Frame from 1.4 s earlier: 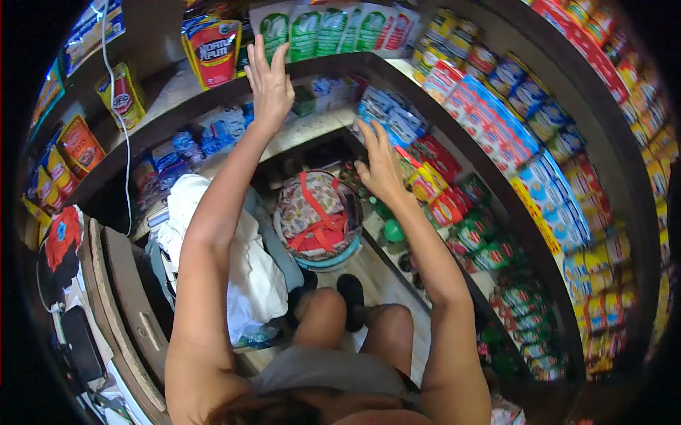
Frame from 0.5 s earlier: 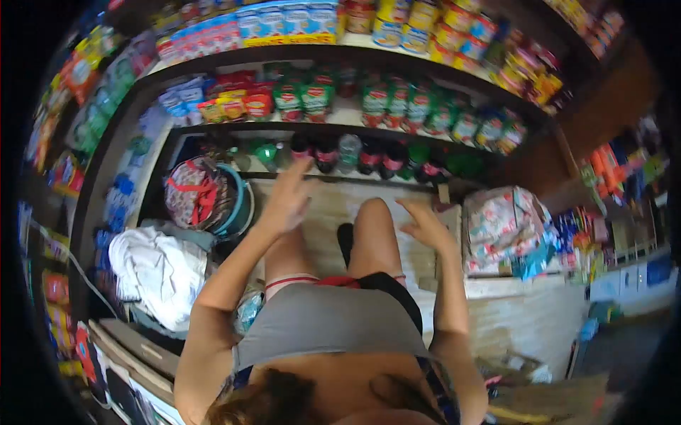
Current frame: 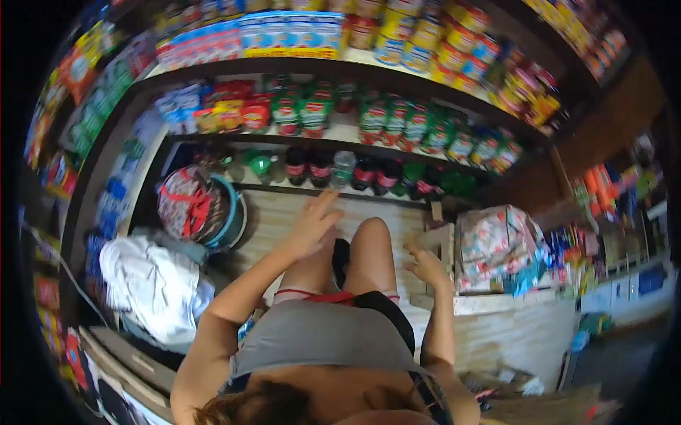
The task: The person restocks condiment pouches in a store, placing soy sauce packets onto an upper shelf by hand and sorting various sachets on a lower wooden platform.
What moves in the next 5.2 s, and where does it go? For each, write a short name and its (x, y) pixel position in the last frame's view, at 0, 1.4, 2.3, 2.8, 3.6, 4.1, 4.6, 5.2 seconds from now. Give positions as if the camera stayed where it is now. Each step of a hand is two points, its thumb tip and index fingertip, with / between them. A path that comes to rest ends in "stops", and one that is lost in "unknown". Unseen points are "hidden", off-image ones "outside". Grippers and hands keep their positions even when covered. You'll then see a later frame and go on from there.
left hand: (327, 231)/(341, 215) (490, 181)/(501, 179) (551, 199)/(560, 207) (583, 281)/(584, 282) (581, 297)/(582, 296) (597, 276)/(597, 270) (589, 303)/(587, 295) (596, 292)/(596, 285)
right hand: (407, 267)/(406, 245) (531, 268)/(533, 258) (584, 313)/(588, 306) (587, 369)/(590, 361) (610, 333)/(611, 326) (621, 285)/(620, 287) (586, 271)/(586, 272) (592, 266)/(592, 269)

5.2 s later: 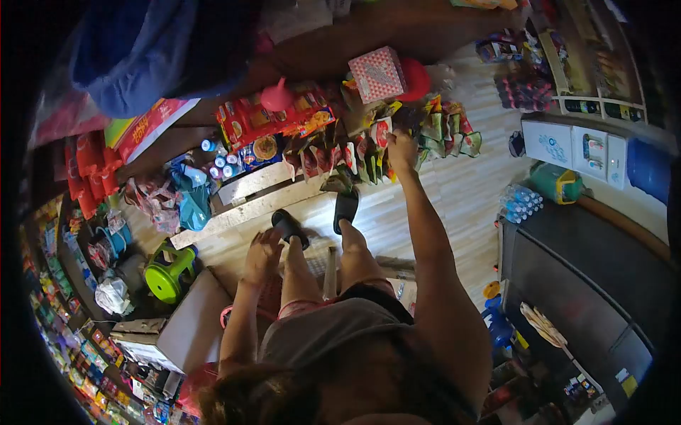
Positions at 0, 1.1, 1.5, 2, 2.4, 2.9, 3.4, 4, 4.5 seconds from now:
red and white soy sauce pouch: (382, 134) (268, 235) (259, 236) (271, 230) (267, 197) (286, 178) (288, 175) (268, 199) (241, 291)
red and white soy sauce pouch: hidden (290, 173) (282, 170) (278, 185) (281, 194) (302, 178) (296, 178) (288, 179) (220, 286)
bunch of red and white soy sauce pouches: hidden hidden hidden (335, 162) (335, 162) (339, 160) (343, 151) (340, 151) (295, 208)
left hand: (281, 247)/(282, 231) (266, 231)/(270, 226) (251, 230)/(256, 223) (274, 231)/(273, 225) (285, 207)/(290, 204) (298, 190)/(304, 179) (317, 169)/(327, 159) (293, 202)/(293, 192) (239, 296)/(234, 290)
right hand: (389, 133)/(393, 136) (313, 191)/(310, 185) (283, 172)/(292, 158) (283, 190)/(285, 188) (290, 199)/(291, 197) (343, 157)/(347, 149) (337, 154)/(344, 147) (350, 150)/(353, 147) (306, 200)/(311, 195)

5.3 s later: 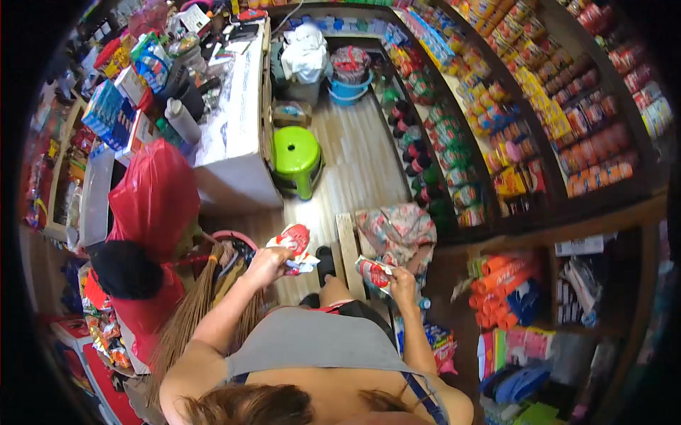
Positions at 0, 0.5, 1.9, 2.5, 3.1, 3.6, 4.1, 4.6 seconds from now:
red and white soy sauce pouch: (300, 263) (283, 221) (312, 128) (353, 93) (355, 113) (341, 120) (341, 129) (336, 131)
red and white soy sauce pouch: (293, 240) (278, 174) (315, 69) (363, 42) (362, 68) hidden hidden hidden
bunch of red and white soy sauce pouches: (376, 273) (362, 182) (358, 81) (389, 61) (371, 83) (354, 84) (355, 88) (356, 80)
left hand: (292, 269)/(289, 260) (272, 198)/(277, 190) (311, 77)/(316, 74) (360, 49)/(362, 45) (353, 73)/(359, 71) (336, 79)/(341, 79) (340, 89)/(346, 89) (337, 94)/(344, 93)
right hand: (390, 274)/(391, 272) (373, 183)/(371, 179) (366, 81)/(362, 80) (397, 65)/(396, 63) (376, 86)/(376, 85) (361, 86)/(363, 85) (360, 90)/(362, 90) (363, 83)/(366, 83)

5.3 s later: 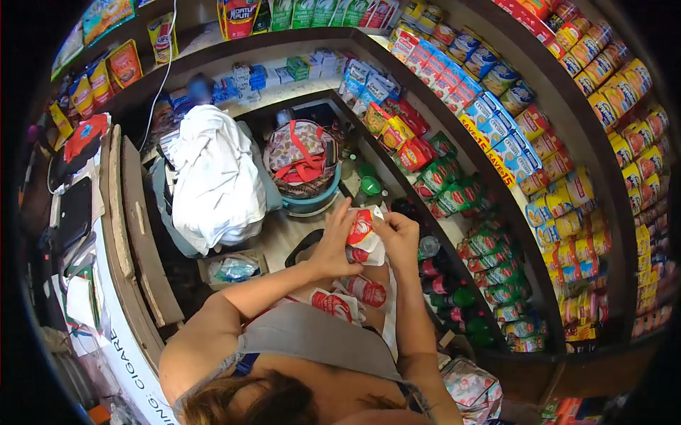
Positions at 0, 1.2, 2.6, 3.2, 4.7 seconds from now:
bunch of red and white soy sauce pouches: (363, 234) (331, 128) (323, 122) (336, 149) (315, 244)
small red and white soy sauce pouch: (364, 290) (364, 290) (364, 290) (364, 290) (352, 272)
left hand: (363, 265)/(356, 208) (335, 148)/(340, 128) (323, 138)/(327, 120) (331, 163)/(336, 147) (300, 252)/(327, 237)
right hand: (375, 222)/(373, 222) (355, 124)/(364, 98) (335, 106)/(334, 85) (352, 140)/(353, 116) (368, 283)/(369, 275)

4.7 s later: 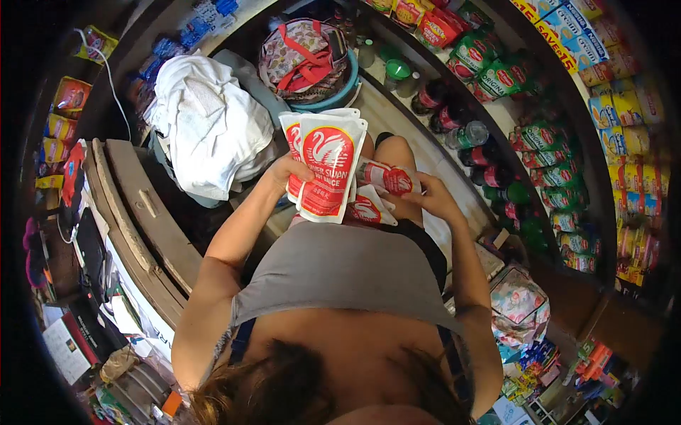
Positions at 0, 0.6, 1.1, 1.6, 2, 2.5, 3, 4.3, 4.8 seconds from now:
red and white soy sauce pouch: (368, 208) (368, 208) (368, 208) (372, 207) (371, 192) (357, 198) (352, 204) (376, 203) (376, 203)
bunch of red and white soy sauce pouches: (323, 165) (361, 191) (346, 182) (341, 171) (328, 173) (341, 178) (347, 181) (300, 72) (274, 65)
small red and white soy sauce pouch: (387, 178) (397, 174) (406, 170) (395, 185) hidden hidden hidden (373, 106) (312, 54)
left hand: (306, 180)/(339, 151) (343, 210)/(361, 186) (340, 195)/(352, 163) (332, 184)/(343, 147) (315, 191)/(338, 152) (327, 203)/(351, 171) (337, 206)/(362, 172) (298, 89)/(291, 61) (277, 63)/(272, 60)
right hand: (405, 192)/(406, 181) (394, 178)/(398, 179) (416, 168)/(424, 140) (398, 213)/(398, 208) (385, 192)/(393, 188) (375, 190)/(389, 188) (380, 190)/(386, 190) (377, 91)/(373, 81) (315, 71)/(313, 60)

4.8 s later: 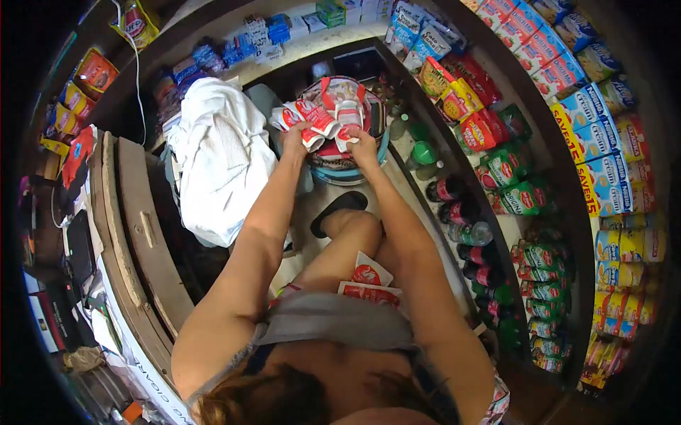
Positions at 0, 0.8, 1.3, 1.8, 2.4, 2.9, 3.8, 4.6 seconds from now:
red and white soy sauce pouch: (370, 295) (374, 300) (362, 298) (366, 299) (380, 259) (380, 97) outside outside
red and white soy sauce pouch: (369, 273) (369, 273) (369, 273) (364, 280) (348, 250) (365, 72) outside outside
bunch of red and white soy sauce pouches: (309, 122) (333, 118) (319, 119) stops
left hand: (313, 124)/(308, 116) (334, 115)/(299, 90) (365, 228)/(384, 183) (366, 276)/(377, 270) (359, 281)/(365, 240) (372, 97)/(353, 97) outside outside
right hand: (347, 144)/(348, 131) (385, 292)/(384, 280) (374, 296)/(368, 281) (383, 308)/(383, 298) (377, 263)/(378, 244) (387, 138)/(415, 98) outside outside

